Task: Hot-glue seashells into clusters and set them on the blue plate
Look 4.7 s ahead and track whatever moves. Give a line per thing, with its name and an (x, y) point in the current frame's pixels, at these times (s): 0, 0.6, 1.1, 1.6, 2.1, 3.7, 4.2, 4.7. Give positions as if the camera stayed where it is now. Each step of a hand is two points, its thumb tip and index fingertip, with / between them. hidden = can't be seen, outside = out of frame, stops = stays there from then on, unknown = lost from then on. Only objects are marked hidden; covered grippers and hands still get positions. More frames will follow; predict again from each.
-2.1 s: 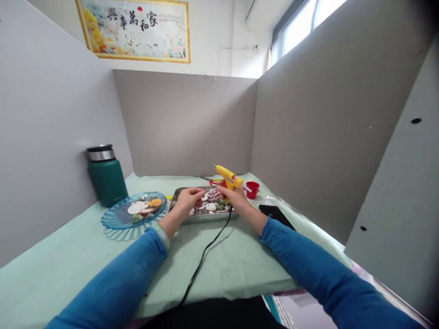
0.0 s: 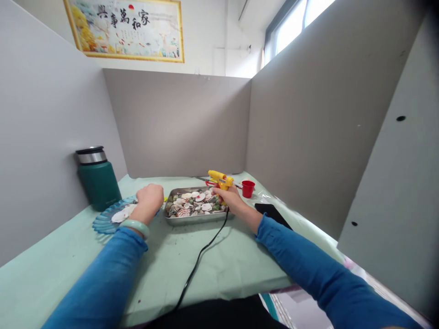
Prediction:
yellow hot glue gun: (222, 180) (219, 182) (214, 185) (214, 185) (214, 185) (213, 185) (214, 185) (211, 189)
right hand: (213, 190)/(214, 188) (212, 191)/(212, 190) (210, 196)/(210, 196) (210, 196)/(209, 196) (210, 196)/(209, 195) (209, 197)/(209, 196) (210, 198)/(210, 198) (210, 200)/(211, 199)

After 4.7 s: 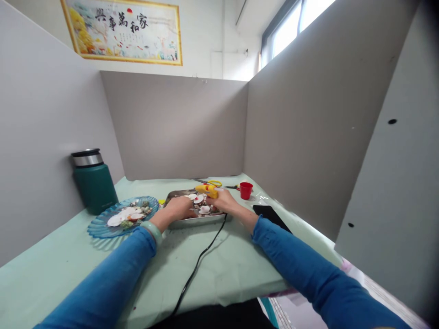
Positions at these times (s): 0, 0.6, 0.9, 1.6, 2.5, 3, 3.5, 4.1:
yellow hot glue gun: (209, 191) (209, 191) (208, 189) (215, 184) (215, 185) (213, 187) (211, 189) (211, 190)
white seashell cluster: hidden hidden (203, 197) (205, 196) (204, 196) (199, 192) (187, 188) (188, 189)
left hand: (196, 213)/(190, 213) (196, 208)/(198, 210) (203, 204)/(203, 209) (207, 200)/(202, 199) (206, 200)/(202, 199) (198, 192)/(193, 192) (189, 187)/(187, 188) (188, 188)/(189, 188)

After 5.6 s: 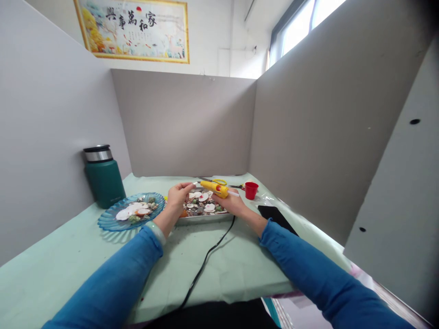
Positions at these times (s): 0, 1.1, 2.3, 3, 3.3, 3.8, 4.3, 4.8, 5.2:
yellow hot glue gun: (217, 188) (217, 188) (216, 189) (216, 189) (217, 189) (216, 189) (216, 190) (220, 180) (222, 180)
white seashell cluster: (195, 185) (196, 185) (196, 185) (196, 185) (196, 185) (196, 185) (195, 185) (203, 188) (207, 193)
left hand: (197, 184)/(193, 185) (198, 184)/(195, 185) (198, 183)/(194, 184) (199, 183)/(195, 185) (198, 183)/(194, 184) (199, 184)/(194, 185) (199, 184)/(194, 185) (204, 186)/(200, 186) (211, 188)/(208, 193)

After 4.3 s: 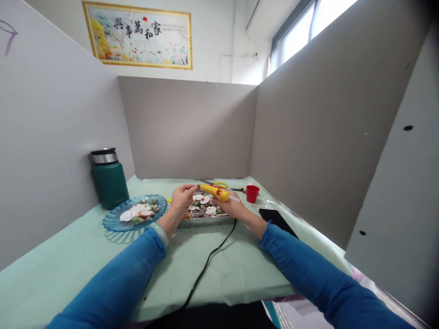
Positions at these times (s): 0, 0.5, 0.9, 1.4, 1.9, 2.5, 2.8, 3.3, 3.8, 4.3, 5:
yellow hot glue gun: (217, 193) (222, 183) (224, 183) (227, 183) (224, 184) (223, 185) (221, 185) (221, 186) (221, 186) (221, 186) (225, 184)
white seashell cluster: (198, 187) (205, 191) (209, 195) (210, 195) (206, 190) (210, 192) stops
left hand: (201, 186)/(196, 187) (206, 188)/(202, 189) (213, 191)/(210, 195) (211, 194)/(209, 191) (207, 188)/(208, 188) (212, 191)/(213, 190) (213, 192)/(215, 191) (213, 193)/(215, 192) (213, 194)/(215, 190) (214, 195)/(216, 191) (211, 189)/(213, 192)
right hand: (214, 200)/(216, 202) (213, 194)/(215, 194) (214, 193)/(216, 194) (215, 192)/(218, 193) (213, 195)/(215, 194) (212, 196)/(214, 196) (212, 196)/(214, 199) (212, 197)/(214, 199) (212, 197)/(214, 200) (213, 198)/(214, 200) (214, 194)/(215, 195)

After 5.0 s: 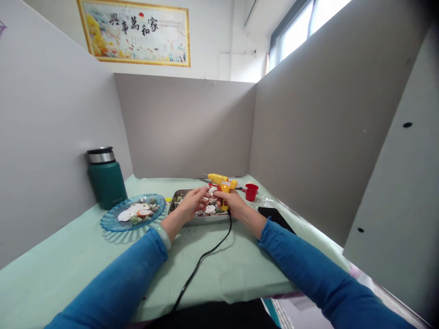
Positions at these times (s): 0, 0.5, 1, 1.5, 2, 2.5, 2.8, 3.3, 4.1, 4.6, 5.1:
white seashell cluster: (212, 191) (211, 191) (210, 193) (210, 194) (209, 195) (207, 197) (210, 195) (207, 194) (207, 193) (208, 194) (157, 205)
left hand: (210, 188)/(212, 191) (214, 193)/(213, 190) (211, 191)/(210, 197) (213, 192)/(210, 194) (212, 193)/(207, 194) (209, 194)/(205, 194) (211, 196)/(206, 194) (208, 194)/(205, 191) (210, 191)/(207, 193) (207, 193)/(206, 195) (168, 196)/(167, 196)

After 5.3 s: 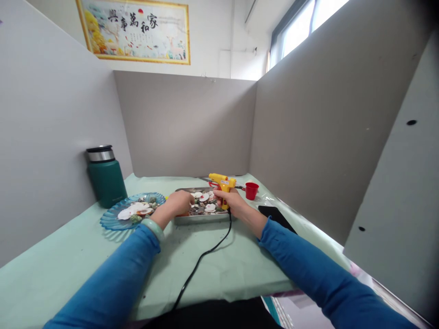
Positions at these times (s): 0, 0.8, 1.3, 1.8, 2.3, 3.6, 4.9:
small white seashell: hidden (198, 196) (205, 195) (209, 195) (204, 190) (199, 185) (199, 185)
left hand: (190, 208)/(193, 206) (197, 205)/(200, 203) (213, 200)/(208, 196) (212, 198)/(210, 195) (206, 190)/(202, 190) (200, 184)/(196, 186) (200, 184)/(196, 185)
right hand: (213, 191)/(215, 191) (213, 191)/(215, 191) (211, 196)/(213, 191) (213, 192)/(217, 188) (213, 193)/(215, 193) (210, 197)/(214, 200) (211, 197)/(214, 199)

